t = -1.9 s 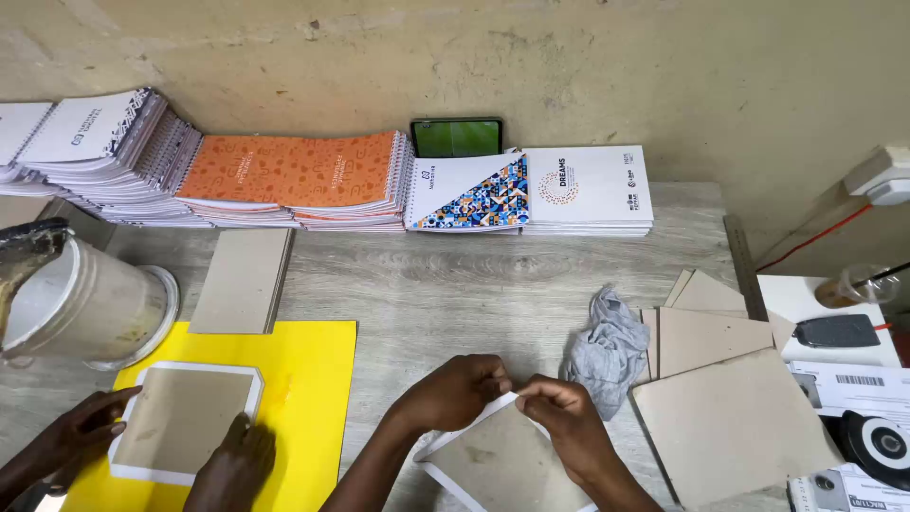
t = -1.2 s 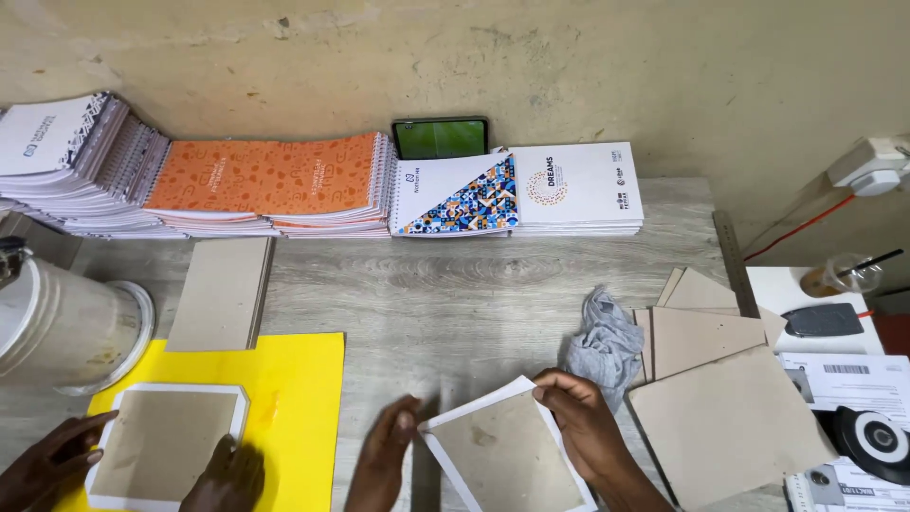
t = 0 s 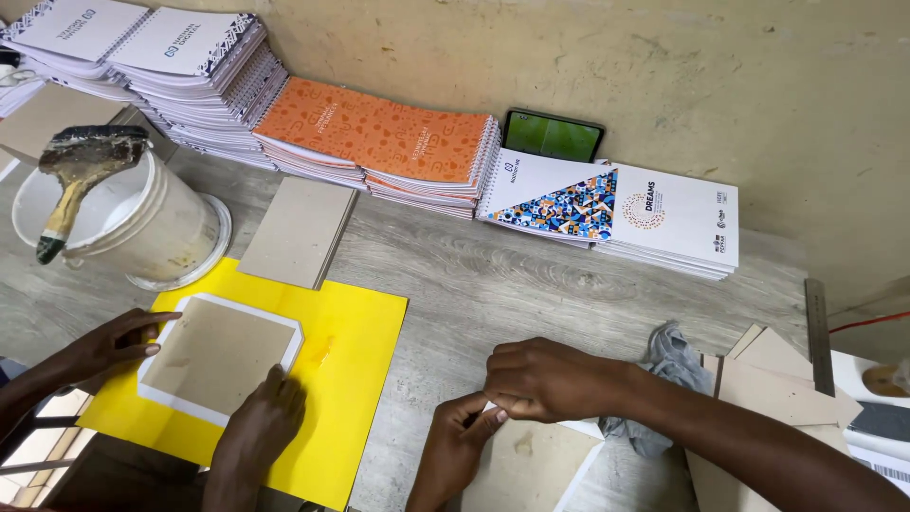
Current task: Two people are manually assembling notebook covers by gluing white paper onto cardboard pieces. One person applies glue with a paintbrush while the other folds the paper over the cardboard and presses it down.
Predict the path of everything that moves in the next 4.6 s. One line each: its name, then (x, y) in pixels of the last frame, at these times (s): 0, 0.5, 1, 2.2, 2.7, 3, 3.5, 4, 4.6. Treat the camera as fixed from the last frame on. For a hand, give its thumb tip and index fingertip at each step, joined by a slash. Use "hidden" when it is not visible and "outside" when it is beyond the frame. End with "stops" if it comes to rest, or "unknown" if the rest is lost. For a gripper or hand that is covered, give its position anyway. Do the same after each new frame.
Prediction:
white-edged cardboard cover: (529, 469) (524, 464) (510, 443) (513, 442) (525, 408) stops
grey cloth rag: (665, 377) (665, 377) (665, 377) (665, 377) (665, 377) (665, 377) (665, 377) (665, 377) (552, 296)
left hand: (504, 409)/(513, 413) (492, 393)/(481, 416) (449, 378)/(465, 397) (456, 367)/(464, 373) (478, 365)/(473, 344) (466, 381)/(477, 343) (491, 372)/(488, 343) (505, 376)/(511, 341) (506, 383)/(502, 349)
right hand: (492, 401)/(507, 399) (506, 403)/(511, 395) (557, 371)/(546, 389) (539, 358)/(532, 360) (542, 331)/(539, 329) (532, 379)/(535, 336) (505, 375)/(524, 336) (554, 374)/(557, 352) (490, 340)/(494, 339)

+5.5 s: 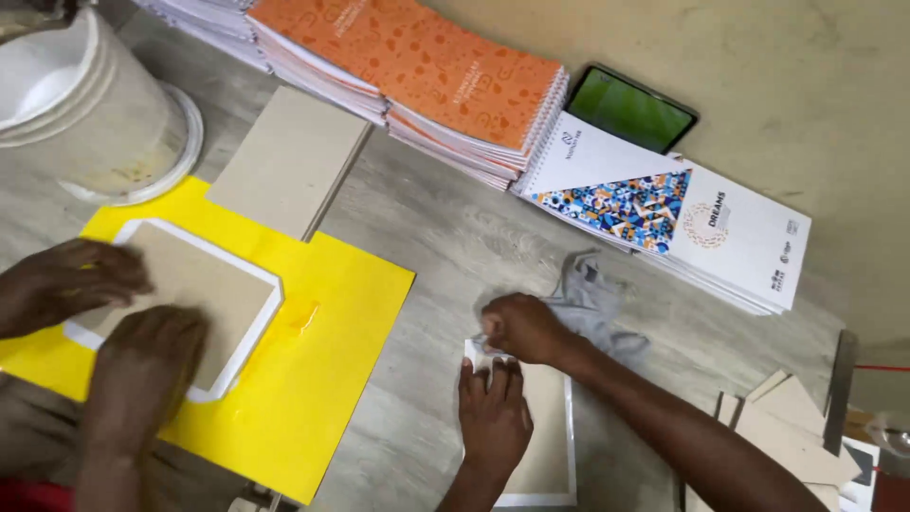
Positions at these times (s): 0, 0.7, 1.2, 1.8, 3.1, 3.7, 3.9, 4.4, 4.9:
white-edged cardboard cover: (522, 422) (523, 426) (566, 448) (748, 251) (740, 246) stops
white-edged cardboard cover: (176, 306) (176, 306) (176, 306) (176, 306) (176, 306) (176, 306) (451, 267) (475, 289) (551, 491)
grey cloth rag: (587, 307) (683, 392) (683, 392) (683, 392) (662, 389) (740, 506) outside stops
left hand: (516, 396)/(512, 361) (460, 420)/(444, 382) (520, 402)/(533, 395) (634, 355)/(635, 358) (385, 352)/(369, 343) (401, 295)/(376, 288) (397, 234)/(350, 207) (423, 282)/(422, 280) (474, 435)/(460, 375)
right hand: (496, 346)/(505, 342) (599, 468)/(634, 421) (609, 444)/(634, 478) (735, 281)/(717, 282) (614, 417)/(646, 368) outside/(752, 463) (650, 472)/(644, 433) (598, 383)/(595, 359) (597, 468)/(589, 450)

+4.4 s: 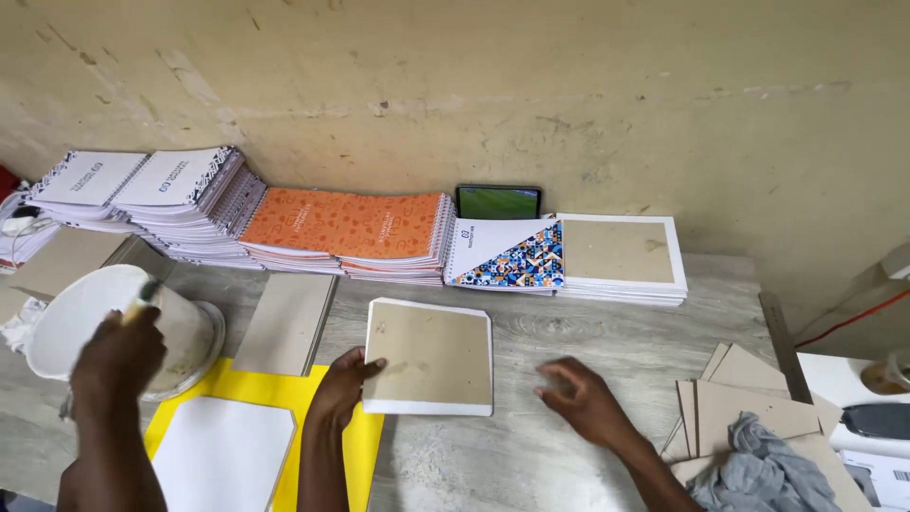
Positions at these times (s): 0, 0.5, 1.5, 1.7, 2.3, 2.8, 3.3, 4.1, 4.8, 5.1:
white-edged cardboard cover: (428, 357) (535, 503) (528, 439) (530, 441) (523, 444) (529, 444) (529, 444) (529, 444) (548, 452) (559, 475)
left hand: (384, 364)/(383, 363) (462, 475)/(444, 433) (479, 400)/(475, 380) (477, 409)/(474, 383) (510, 417)/(500, 375) (524, 406)/(514, 385) (523, 414)/(520, 391) (525, 413)/(477, 388) (527, 423)/(478, 402) (540, 465)/(519, 502)
right hand: (537, 392)/(536, 376) (561, 463)/(555, 452) (558, 403)/(557, 381) (559, 404)/(555, 381) (526, 424)/(552, 380) (526, 413)/(527, 379) (526, 412)/(536, 371) (524, 417)/(543, 373) outside/(613, 497) (648, 496)/(651, 475)

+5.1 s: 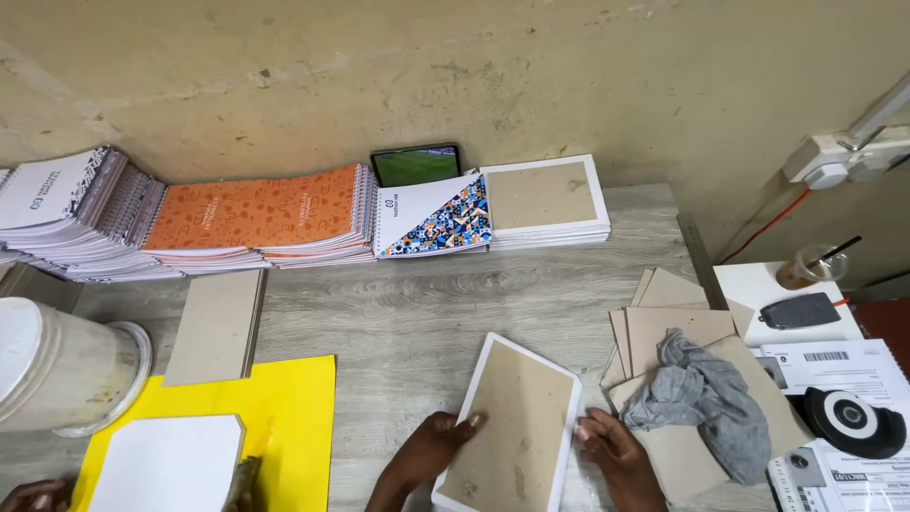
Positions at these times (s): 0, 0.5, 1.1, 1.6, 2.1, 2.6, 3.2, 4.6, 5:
white-edged cardboard cover: (509, 430) (507, 452) (500, 418) (495, 389) (490, 392) (490, 391) (490, 391) (472, 416) (464, 412)
left hand: (487, 425)/(470, 465) (459, 421)/(415, 350) (433, 399)/(441, 380) (434, 373)/(431, 351) (465, 382)/(438, 352) (480, 385)/(475, 354) (480, 379)/(438, 358) (422, 412)/(414, 444) (410, 424)/(417, 450)
right hand: (595, 430)/(599, 409) (522, 428)/(513, 417) (525, 383)/(526, 360) (517, 348)/(512, 329) (505, 378)/(517, 329) (485, 383)/(490, 338) (480, 376)/(485, 340) (522, 428)/(547, 460) (517, 473)/(552, 483)

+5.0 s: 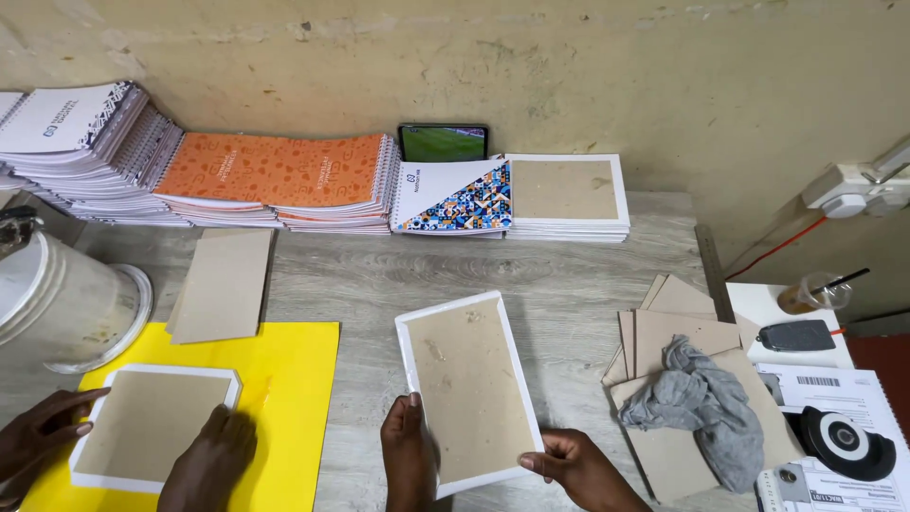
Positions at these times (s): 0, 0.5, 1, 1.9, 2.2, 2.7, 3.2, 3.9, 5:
white-edged cardboard cover: (469, 391) (488, 412) (491, 437) (506, 457) (512, 461) (508, 460) (509, 459) (476, 465) (449, 474)
left hand: (413, 396)/(418, 423) (435, 428)/(432, 458) (421, 410)/(443, 408) (523, 381)/(528, 391) (543, 386)/(526, 389) (516, 379)/(498, 392) (507, 370)/(496, 393) (422, 435)/(441, 430) (427, 422)/(448, 415)
right hand: (516, 457)/(549, 470) (543, 350)/(526, 355) (538, 367)/(541, 393) (536, 387)/(530, 398) (534, 382)/(513, 395) (522, 396)/(505, 381) (538, 383)/(552, 416) (527, 375)/(531, 391) (426, 424)/(434, 427)

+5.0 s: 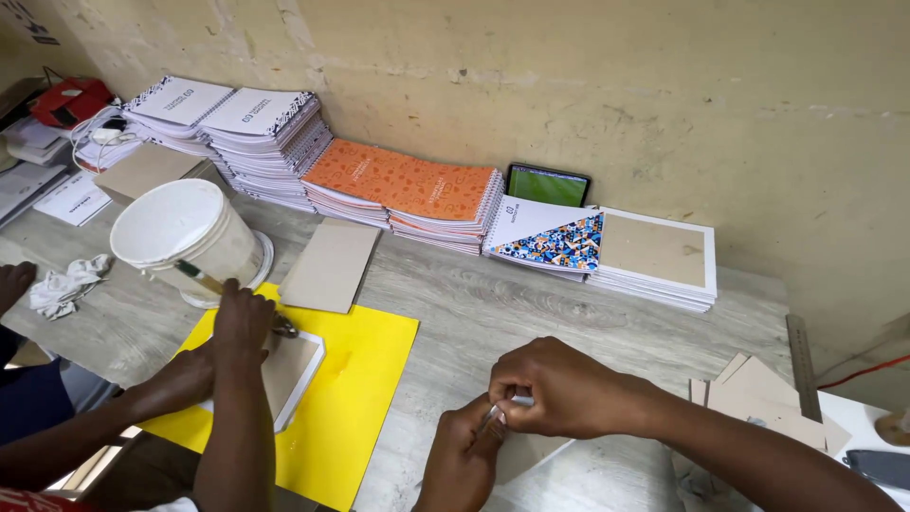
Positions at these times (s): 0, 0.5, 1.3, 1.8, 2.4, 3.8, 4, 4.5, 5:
white-edged cardboard cover: (519, 458) (528, 469) (507, 458) (512, 473) (516, 466) (535, 441) (532, 452) (528, 457) (527, 448)
left hand: (506, 409)/(522, 411) (502, 409)/(515, 422) (441, 391)/(436, 434) (452, 395)/(459, 433) (457, 386)/(470, 397) (486, 373)/(491, 370) (488, 389)/(491, 383) (512, 406)/(524, 372) (536, 404)/(519, 379)
right hand: (505, 410)/(513, 414) (504, 409)/(508, 411) (561, 357)/(542, 353) (566, 398)/(549, 398) (548, 381)/(542, 392) (560, 360)/(555, 365) (561, 383)/(558, 383) (531, 418)/(546, 389) (553, 416)/(559, 394)

